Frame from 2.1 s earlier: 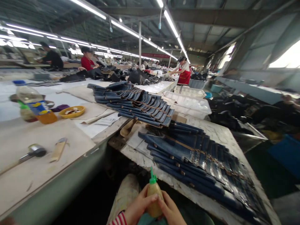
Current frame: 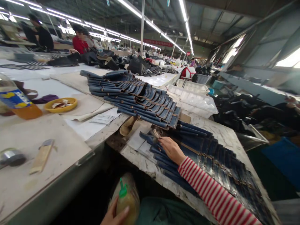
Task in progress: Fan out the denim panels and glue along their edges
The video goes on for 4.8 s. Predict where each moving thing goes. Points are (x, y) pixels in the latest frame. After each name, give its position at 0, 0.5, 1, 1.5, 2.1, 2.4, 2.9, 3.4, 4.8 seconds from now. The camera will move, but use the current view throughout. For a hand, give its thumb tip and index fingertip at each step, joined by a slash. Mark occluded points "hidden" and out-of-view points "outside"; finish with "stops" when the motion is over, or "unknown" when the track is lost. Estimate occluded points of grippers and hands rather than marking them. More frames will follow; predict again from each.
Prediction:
yellow glue squeeze bottle with green nozzle: (127, 206) (146, 213) outside (168, 218) outside outside outside outside outside
grey-brown cloth rag: (158, 133) (171, 181) (181, 204) (174, 191) (169, 218) (169, 215) (177, 203) (172, 196) (183, 196)
left hand: (126, 204)/(124, 191) (146, 213)/(149, 187) outside/(159, 196) (169, 222)/(165, 191) outside/(156, 219) outside/(168, 224) outside outside/(166, 207) outside/(173, 214)
right hand: (162, 144)/(157, 139) (196, 181)/(193, 170) (207, 217)/(195, 203) (180, 214)/(178, 189) (209, 194)/(198, 191) (187, 214)/outside (192, 187)/(191, 184) outside/(182, 194) (203, 191)/(190, 187)

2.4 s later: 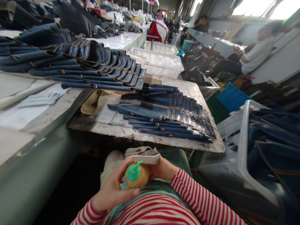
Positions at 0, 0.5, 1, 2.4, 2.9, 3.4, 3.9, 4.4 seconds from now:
yellow glue squeeze bottle with green nozzle: (137, 176) (138, 182) (131, 164) (140, 167) (142, 172) (141, 169) (144, 180) (143, 188)
grey-brown cloth rag: (143, 154) (149, 145) (144, 142) (152, 138) (149, 148) (148, 153) (156, 155) (160, 155)
left hand: (137, 189)/(138, 159) (136, 198)/(139, 166) (131, 165)/(134, 149) (145, 163)/(144, 152) (148, 168)/(148, 156) (147, 171)/(145, 157) (148, 180)/(149, 162) (143, 184)/(153, 168)
right hand: (156, 147)/(142, 169) (157, 129)/(157, 128) (153, 155)/(151, 137) (163, 127)/(154, 129) (146, 149)/(145, 147) (148, 148)/(148, 152) (151, 150)/(156, 158) (155, 152)/(154, 158)

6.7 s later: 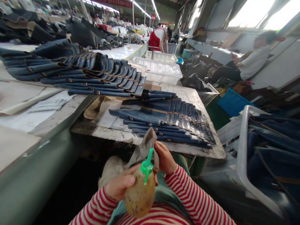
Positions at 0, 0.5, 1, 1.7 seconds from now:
yellow glue squeeze bottle with green nozzle: (140, 191) (141, 174) (140, 159) (137, 164)
grey-brown cloth rag: (145, 148) (162, 138) (167, 145) (150, 153)
left hand: (132, 179)/(152, 174) (147, 167)/(145, 155) (146, 163)/(142, 147) (140, 165)/(143, 149)
right hand: (154, 144)/(151, 146) (169, 137)/(159, 134) (166, 139)/(159, 140) (156, 147)/(155, 150)

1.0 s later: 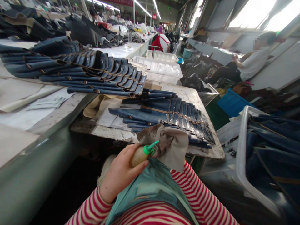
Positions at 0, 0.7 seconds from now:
yellow glue squeeze bottle with green nozzle: (140, 157) (136, 163)
grey-brown cloth rag: (166, 144) (150, 152)
left hand: (145, 162)/(142, 146) (140, 164)/(142, 148)
right hand: (166, 139)/(159, 139) (156, 146)/(155, 149)

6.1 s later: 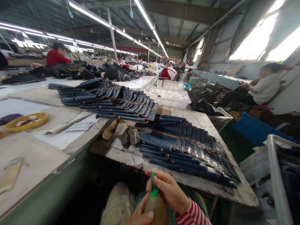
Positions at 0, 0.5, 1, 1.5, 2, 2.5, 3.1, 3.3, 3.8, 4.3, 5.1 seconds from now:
yellow glue squeeze bottle with green nozzle: (155, 208) (155, 195) (158, 195) (155, 198) (155, 193) (156, 198) (154, 198) (154, 195) (156, 195) (156, 197) (157, 198)
left hand: (150, 211)/(160, 193) (151, 189)/(159, 173) (154, 189)/(161, 173) (146, 186)/(157, 184) (153, 188)/(157, 173) (159, 193)/(158, 179) (159, 194)/(158, 182) (161, 192)/(157, 179) (158, 190)/(158, 177) (156, 190)/(158, 178) (155, 191)/(158, 177)
right hand: (153, 178)/(144, 174) (154, 164)/(147, 157) (158, 154)/(149, 160) (156, 162)/(149, 154) (155, 163)/(153, 159) (159, 167)/(156, 170) (160, 168)/(156, 173) (161, 168)/(158, 172) (161, 164)/(159, 167) (158, 165)/(157, 166) (162, 164)/(161, 170)

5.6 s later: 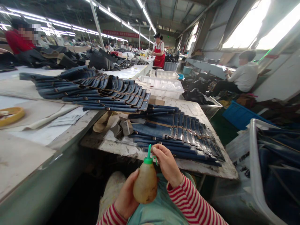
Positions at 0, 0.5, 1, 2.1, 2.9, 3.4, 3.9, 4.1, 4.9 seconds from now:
yellow glue squeeze bottle with green nozzle: (146, 182) (141, 185) (141, 187) (144, 186) (145, 186) (145, 187) (146, 186) (147, 186) (146, 183)
left hand: (140, 170)/(150, 169) (135, 168)/(150, 170) (135, 170)/(150, 171) (138, 170)/(152, 171) (139, 170)/(153, 172) (139, 170)/(152, 170) (141, 171)/(153, 173) (141, 171)/(155, 173) (141, 168)/(154, 169)
right hand: (154, 148)/(152, 152) (150, 153)/(156, 164) unknown

